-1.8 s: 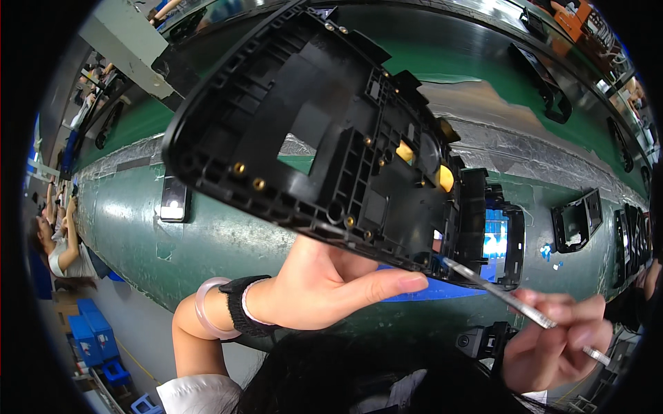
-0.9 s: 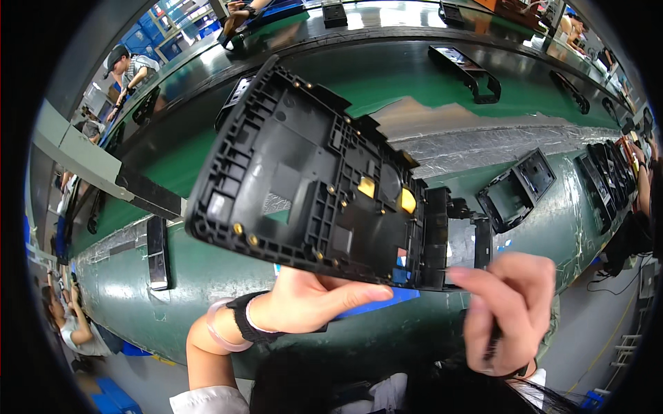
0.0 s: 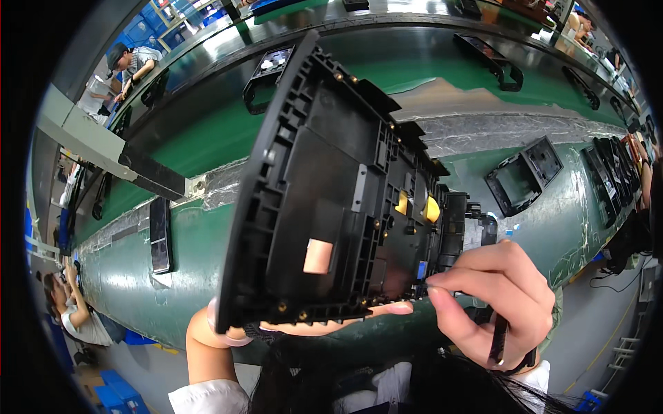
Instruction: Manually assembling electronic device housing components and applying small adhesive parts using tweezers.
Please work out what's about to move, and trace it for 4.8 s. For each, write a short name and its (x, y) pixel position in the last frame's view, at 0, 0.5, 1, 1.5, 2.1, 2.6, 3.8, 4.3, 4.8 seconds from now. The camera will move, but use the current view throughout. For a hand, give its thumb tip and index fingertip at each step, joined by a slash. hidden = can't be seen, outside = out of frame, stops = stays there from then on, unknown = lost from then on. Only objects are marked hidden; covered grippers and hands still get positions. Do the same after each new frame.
metal tweezers: (499, 336) (515, 365) (539, 270) (559, 292) (403, 221) (321, 205) (337, 229) (341, 243) (340, 238)
black plastic housing: (368, 202) (351, 188) (380, 62) (392, 61) stops
black plastic housing: (266, 79) (266, 79) (266, 79) (334, 41) (194, 146) (206, 191) (354, 191) (375, 196) (378, 197)
small blue adhesive tab: (422, 287) (454, 311) hidden hidden hidden hidden hidden hidden hidden
left hand: (375, 301)/(374, 299) (389, 285)/(391, 236) (399, 41)/(370, 33) (336, 61)/(311, 41) (173, 145)/(208, 133) (179, 187)/(207, 171) (272, 286)/(262, 201) (285, 295)/(267, 204) (280, 295)/(271, 203)
right hand: (441, 292)/(449, 278) (463, 309)/(474, 302) (526, 261)/(527, 257) (537, 277)/(549, 261) (389, 234)/(396, 216) (312, 207)/(327, 193) (329, 202)/(366, 171) (330, 222)/(372, 189) (329, 212)/(370, 183)

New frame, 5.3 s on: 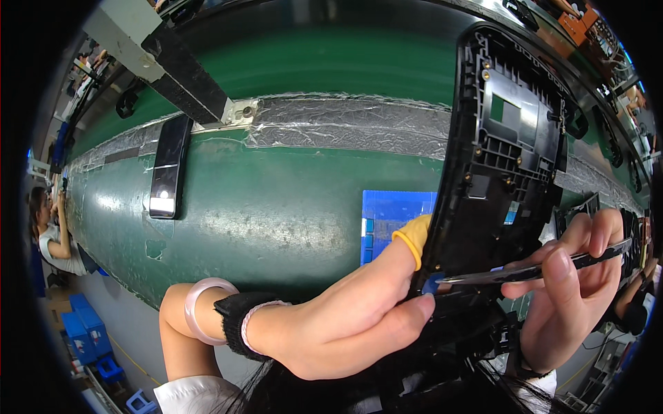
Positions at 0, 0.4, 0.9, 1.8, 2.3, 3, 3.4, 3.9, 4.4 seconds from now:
metal tweezers: (537, 271) (538, 273) (579, 228) (549, 235) (547, 234) (523, 346) (516, 350) (582, 273) (570, 292)
black plastic housing: (497, 207) (499, 206) (492, 195) (496, 202) (490, 202) (373, 146) (370, 159) (365, 162) (398, 21)
small blue adhesive tab: (432, 283) (432, 287) (430, 267) (429, 252) (424, 259) (450, 270) (464, 283) (502, 257) (559, 267)
left hand: (417, 311)/(451, 209) (408, 319)/(464, 213) (427, 297)/(457, 196) (404, 252)/(427, 222) (408, 259)/(433, 207) (412, 294)/(444, 202) (379, 281)/(400, 255) (375, 264)/(398, 203) outside
right hand: (557, 246)/(583, 229) (557, 251)/(586, 233) (612, 237)/(611, 216) (561, 239)/(594, 217) (565, 233)/(589, 217) (506, 387)/(563, 392) (526, 390)/(566, 411) (608, 264)/(617, 265) (570, 288)/(574, 287)

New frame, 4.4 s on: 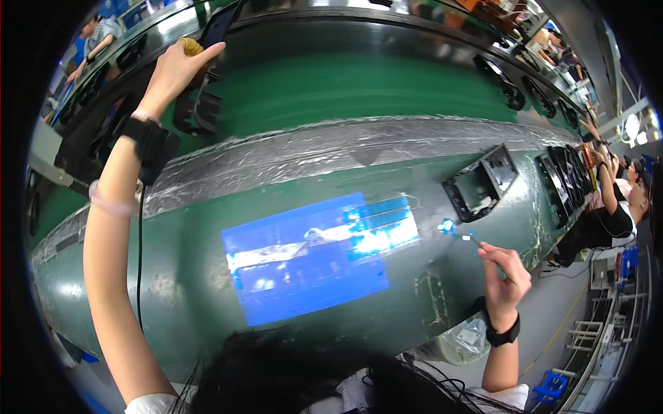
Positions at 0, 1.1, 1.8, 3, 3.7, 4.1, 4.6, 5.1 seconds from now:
metal tweezers: (491, 259) (464, 246) (289, 221) (331, 249) (331, 250) (328, 252) (324, 258) (350, 210)
black plastic housing: (203, 83) (215, 69) stops
black plastic housing: hidden hidden (164, 193) (309, 190) (319, 191) (314, 194) (309, 196) (301, 187)
small blue adhesive tab: hidden hidden hidden (254, 279) (257, 282) (235, 283) (229, 288) (208, 271)
left hand: (221, 49)/(197, 60) (143, 98)/(119, 93) (127, 203)/(147, 180) (234, 316)/(227, 203) (236, 317)/(227, 215) (227, 317)/(233, 217) (222, 323)/(229, 222) (209, 293)/(218, 202)
right hand: (491, 254)/(492, 253) (461, 252)/(478, 237) (276, 227)/(295, 210) (334, 211)/(376, 170) (330, 220)/(370, 180) (326, 227)/(363, 181) (322, 233)/(363, 192) (385, 202)/(392, 147)

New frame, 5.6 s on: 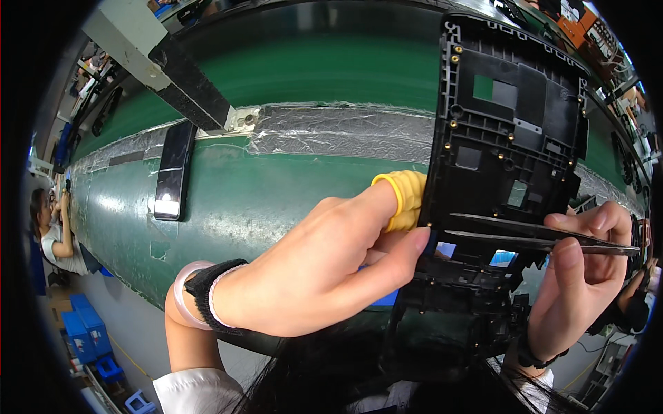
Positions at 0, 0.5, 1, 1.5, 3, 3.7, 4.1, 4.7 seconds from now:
metal tweezers: (544, 237) (539, 206) (578, 194) (539, 330) (567, 298) (566, 283) (458, 238) (424, 227)
black plastic housing: (495, 191) (490, 188) (462, 165) (367, 157) (450, 42) stops
black plastic housing: (577, 228) (577, 228) (577, 228) (577, 228) (577, 228) (545, 133) (301, 180) (303, 211)
small blue adhesive tab: (435, 238) (444, 229) (435, 239) (470, 255) (549, 278) hidden hidden hidden
small blue adhesive tab: hidden hidden hidden hidden hidden hidden (364, 258) (360, 244)
left hand: (399, 240)/(420, 214) (438, 216)/(463, 149) (427, 247)/(441, 134) (409, 280)/(434, 229) (540, 83)/(514, 67) (536, 65)/(551, 96) (277, 185)/(304, 148) (277, 223)/(303, 180)
right hand: (564, 249)/(593, 202) (568, 217)/(579, 181) (605, 203)/(610, 176) (530, 377)/(576, 366) (560, 299)/(568, 295) (567, 285)/(578, 276) (455, 240)/(469, 228) (426, 224)/(451, 210)

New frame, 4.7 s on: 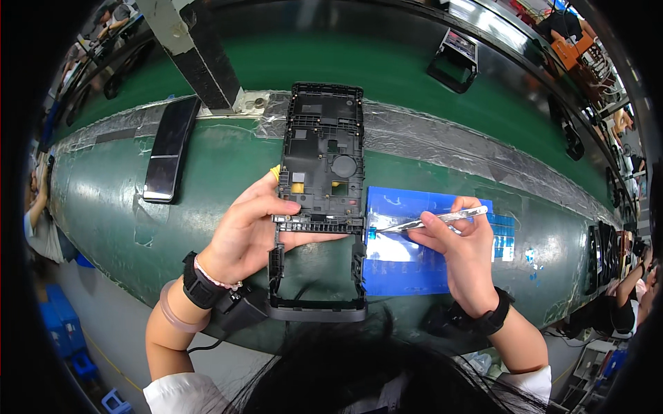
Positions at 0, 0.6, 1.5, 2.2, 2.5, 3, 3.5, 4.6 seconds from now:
metal tweezers: (431, 220) (522, 248) (521, 269) (520, 270) (520, 271) (517, 273) (539, 255) (527, 234)
black plastic housing: (321, 197) (445, 211) (485, 217) (486, 217) (485, 218) (482, 218) (485, 214) (488, 216)
small blue adhesive tab: (372, 234) (447, 262) (444, 282) (444, 283) (443, 284) (437, 287) (435, 282) (452, 277)
left hand: (297, 207)/(322, 166) (405, 293)/(424, 183) (424, 320)/(452, 198) (420, 321)/(452, 202) (426, 318)/(456, 201) (414, 318)/(451, 209) (426, 302)/(456, 211) (444, 279)/(465, 237)
right hand: (433, 218)/(455, 206) (539, 235)/(562, 220) (545, 246)/(563, 232) (542, 246)/(561, 233) (542, 249)/(561, 233) (540, 251)/(560, 235) (563, 253)/(572, 218) (556, 220)/(558, 206)

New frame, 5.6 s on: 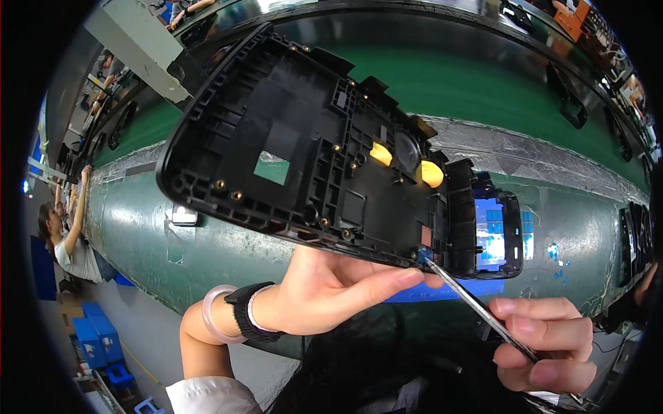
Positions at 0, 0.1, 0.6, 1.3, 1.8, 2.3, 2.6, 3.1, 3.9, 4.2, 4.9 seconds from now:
metal tweezers: (499, 327) (496, 317) (550, 265) (534, 294) (556, 252) (570, 272) (585, 267) (576, 254) (439, 238) (432, 238) (522, 259)
black plastic housing: (357, 171) (357, 171) (348, 186) (359, 197) (351, 191) (507, 44) (452, 47) stops
black plastic housing: hidden hidden hidden hidden hidden (286, 40) (286, 40) (300, 34) (290, 134) (281, 137) (463, 207)
small blue adhesive tab: (426, 256) (424, 259) (421, 268) (438, 270) (476, 241) (554, 248) hidden hidden hidden hidden hidden
small blue adhesive tab: hidden hidden hidden hidden hidden hidden hidden hidden (373, 255) (371, 256) (420, 277)
left hand: (404, 279)/(420, 219) (401, 284)/(421, 225) (381, 283)/(407, 226) (394, 291)/(424, 271) (402, 303)/(439, 263) (408, 19)/(377, 12) (426, 35)/(401, 27) (312, 43)/(290, 23) (278, 109)/(308, 97) (276, 112)/(300, 102) (401, 309)/(427, 191)
right hand: (483, 354)/(536, 368) (485, 349)/(542, 351) (575, 258)/(593, 238) (555, 302)/(584, 287) (584, 249)/(592, 220) (569, 269)/(574, 264) (578, 269)/(588, 259) (579, 258)/(589, 252) (435, 240)/(459, 226) (431, 238)/(454, 225) (547, 241)/(568, 216)

